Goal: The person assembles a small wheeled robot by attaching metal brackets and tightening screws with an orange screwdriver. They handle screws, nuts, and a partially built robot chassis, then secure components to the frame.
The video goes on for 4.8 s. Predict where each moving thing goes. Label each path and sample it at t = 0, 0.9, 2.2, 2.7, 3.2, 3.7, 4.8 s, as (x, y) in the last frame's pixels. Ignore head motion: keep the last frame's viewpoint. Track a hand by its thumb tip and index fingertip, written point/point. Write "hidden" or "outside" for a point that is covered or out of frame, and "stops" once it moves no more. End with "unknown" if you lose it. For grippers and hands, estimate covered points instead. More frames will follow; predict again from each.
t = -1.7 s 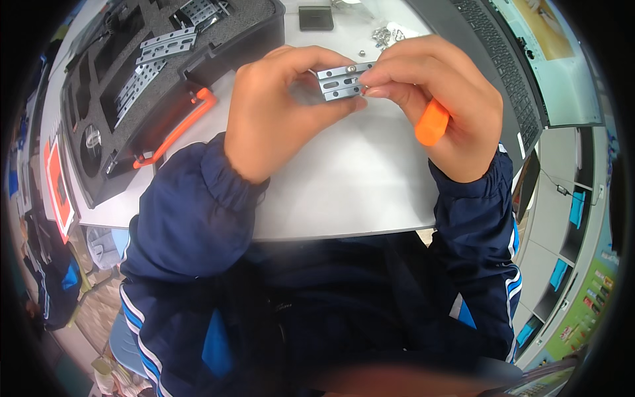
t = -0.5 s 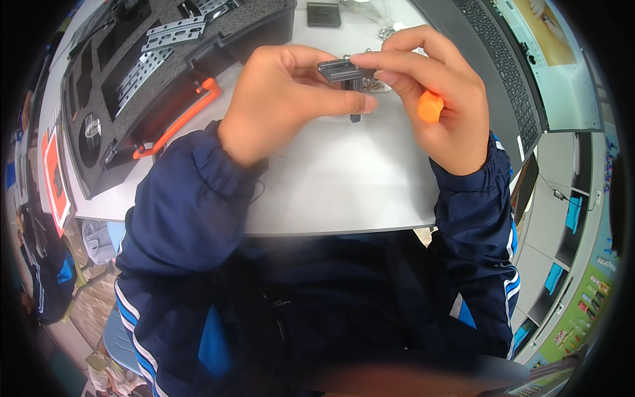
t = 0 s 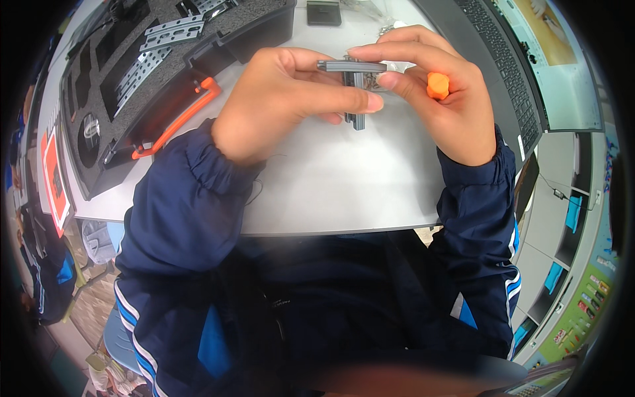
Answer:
orange screwdriver: (438, 86) (436, 101) (450, 87) (447, 97) (438, 109) (443, 104) (462, 38)
gray slotted metal beam (crosspiece): (351, 66) (352, 73) (367, 36) (365, 34) (361, 52) (362, 53) (372, 74)
gray slotted metal beam (stem): (354, 99) (358, 103) (365, 72) (355, 70) (349, 80) (353, 84) (357, 103)
left hand: (372, 104)/(361, 96) (367, 111)/(369, 87) (370, 86)/(382, 75) (321, 14)/(383, 65) (333, 15)/(370, 83) (333, 16)/(375, 83) (343, 29)/(390, 105)
right hand: (388, 78)/(358, 55) (401, 78)/(362, 59) (411, 49)/(388, 23) (411, 51)/(385, 22) (411, 62)/(368, 29) (409, 57)/(379, 34) (497, 21)/(435, 14)

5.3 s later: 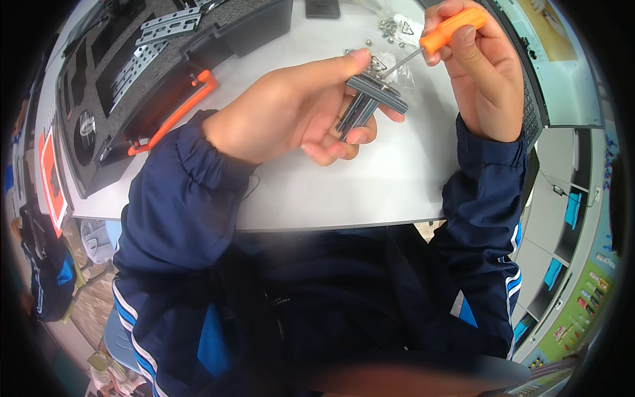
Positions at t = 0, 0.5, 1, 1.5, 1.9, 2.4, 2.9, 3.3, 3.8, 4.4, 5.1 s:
orange screwdriver: (442, 36) (433, 38) (438, 40) (434, 44) (423, 49) (394, 56) (387, 71) (400, 78) (381, 71) (394, 52) (421, 41)
gray slotted metal beam (crosspiece): (377, 93) (380, 101) (379, 103) (375, 94) (370, 96) (331, 76) (318, 91) (317, 93) (315, 86) (327, 63) (360, 19)
gray slotted metal beam (stem): (357, 114) (355, 116) (353, 115) (347, 109) (341, 110) hidden hidden hidden hidden (318, 52) (317, 34)
left hand: (363, 41)/(398, 122) (379, 59)/(385, 122) (372, 57)/(389, 112) (364, 49)/(391, 102) (361, 53)/(380, 103) (323, 36)/(323, 61) (306, 62)/(307, 55) (310, 72)/(312, 62) (311, 47)/(324, 48) (304, 15)/(315, 28) (346, 46)/(343, 25)
right hand: (466, 26)/(442, 10) (454, 30)/(434, 10) (454, 32)/(436, 12) (447, 43)/(435, 24) (433, 40)/(420, 30) (391, 66)/(392, 50) (372, 74)/(378, 61) (374, 81)/(374, 70) (365, 79)/(376, 71) (379, 57)/(389, 44) (403, 38)/(400, 32)

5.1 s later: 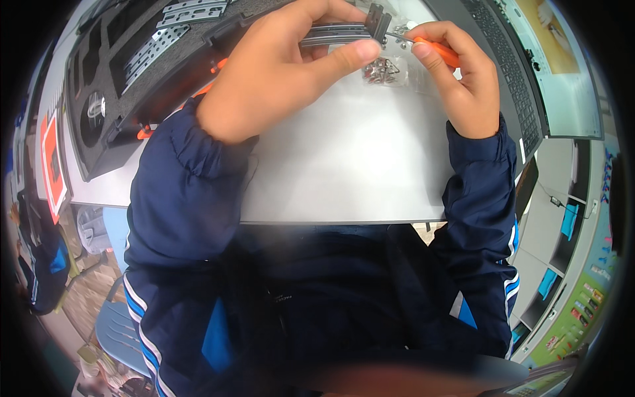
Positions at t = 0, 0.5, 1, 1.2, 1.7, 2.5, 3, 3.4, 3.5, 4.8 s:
orange screwdriver: (432, 49) (434, 47) (421, 41) (427, 41) (432, 43) (430, 48) (429, 48) (434, 50) (432, 49) (426, 86)
gray slotted metal beam (crosspiece): (377, 24) (373, 37) (371, 37) (370, 37) (368, 37) (373, 47) (371, 48) (372, 50) (369, 50) (378, 101)
gray slotted metal beam (stem): (334, 35) (336, 39) (335, 36) (334, 39) (329, 34) (339, 49) (336, 49) (334, 50) (332, 50) (346, 84)
left hand: (362, 48)/(360, 28) (349, 56)/(353, 22) (356, 51)/(349, 24) (356, 54)/(352, 24) (353, 50)/(353, 32) (355, 65)/(355, 33) (353, 67)/(348, 40) (359, 69)/(359, 52) (357, 69)/(357, 52) (362, 112)/(363, 81)
right hand: (415, 45)/(412, 38) (420, 47)/(422, 34) (425, 40)/(419, 33) (427, 42)/(425, 36) (422, 48)/(426, 34) (421, 50)/(423, 41) (420, 53)/(419, 41) (423, 50)/(423, 33) (423, 51)/(424, 35) (397, 112)/(395, 83)

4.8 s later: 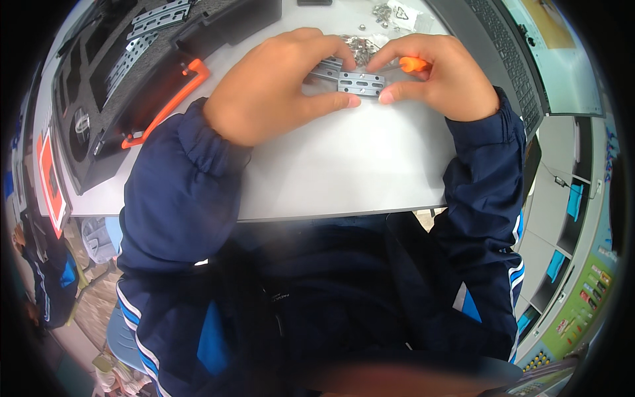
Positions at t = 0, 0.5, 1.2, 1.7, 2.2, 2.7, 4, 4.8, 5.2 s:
orange screwdriver: (413, 65) (386, 91) (375, 75) (411, 73) (410, 45) (395, 53) (395, 58) (392, 65) (397, 68)
gray slotted metal beam (crosspiece): (361, 84) (337, 99) (343, 96) (341, 99) (341, 99) (330, 95) (334, 99) stops
gray slotted metal beam (stem): (325, 69) (299, 75) (313, 82) (309, 87) (339, 67) (334, 79) (343, 87) stops
left hand: (345, 97)/(344, 65) (312, 103)/(318, 68) (309, 105)/(318, 71) (306, 108)/(312, 74) (340, 108)/(337, 50) (310, 106)/(311, 66) (319, 107)/(316, 76) (329, 114)/(333, 76) (331, 111)/(344, 77)
right hand: (383, 94)/(379, 64) (366, 111)/(352, 81) (361, 111)/(359, 75) (365, 96)/(345, 70) (338, 62)/(334, 43) (340, 67)/(335, 59) (344, 81)/(338, 68) (358, 69)/(344, 66) (360, 74)/(350, 70)

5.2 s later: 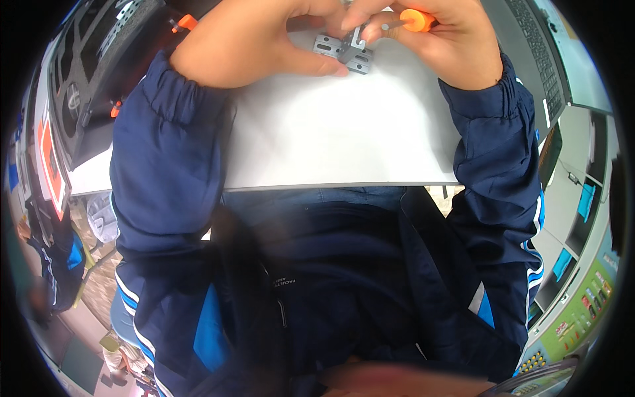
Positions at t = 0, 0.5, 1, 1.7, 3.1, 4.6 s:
orange screwdriver: (414, 21) (466, 6) outside outside (374, 296) (384, 214)
gray slotted metal beam (crosspiece): (342, 54) (341, 50) (361, 26) hidden (272, 280) (274, 208)
gray slotted metal beam (stem): (353, 43) (350, 34) (332, 7) hidden (205, 252) (218, 206)
left hand: (338, 68)/(353, 31) (331, 63)/(342, 29) (333, 45)/(340, 1) unknown
right hand: (371, 28)/(359, 20) (390, 2)/outside outside outside (380, 272)/(368, 308) (368, 212)/(385, 196)

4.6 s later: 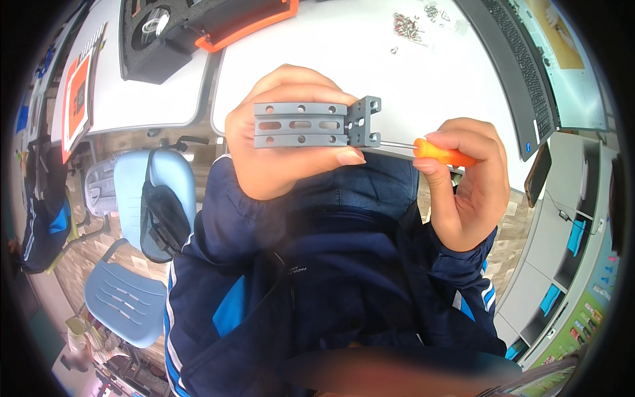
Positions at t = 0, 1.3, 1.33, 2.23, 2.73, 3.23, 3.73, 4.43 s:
orange screwdriver: (433, 151) (426, 132) (426, 134) (430, 135) (469, 97) (421, 43) (447, 100) (445, 106)
gray slotted metal beam (crosspiece): (364, 122) (367, 98) (367, 98) (371, 119) (343, 92) (365, 119) (365, 107) (364, 108)
gray slotted metal beam (stem): (301, 125) (312, 99) (312, 100) (318, 112) (296, 96) (314, 114) (319, 104) (323, 106)
left hand: (359, 157)/(347, 98) (362, 140)/(347, 79) (361, 141)/(347, 79) (361, 141)/(365, 89) (348, 125)/(334, 68) (363, 151)/(357, 85) (361, 133)/(359, 81) (367, 140)/(365, 83)
right hand: (419, 153)/(435, 134) (410, 140)/(423, 122) (409, 141)/(423, 123) (413, 139)/(427, 122) (440, 95)/(453, 85) (397, 47)/(401, 40) (402, 100)/(411, 93) (394, 106)/(406, 96)

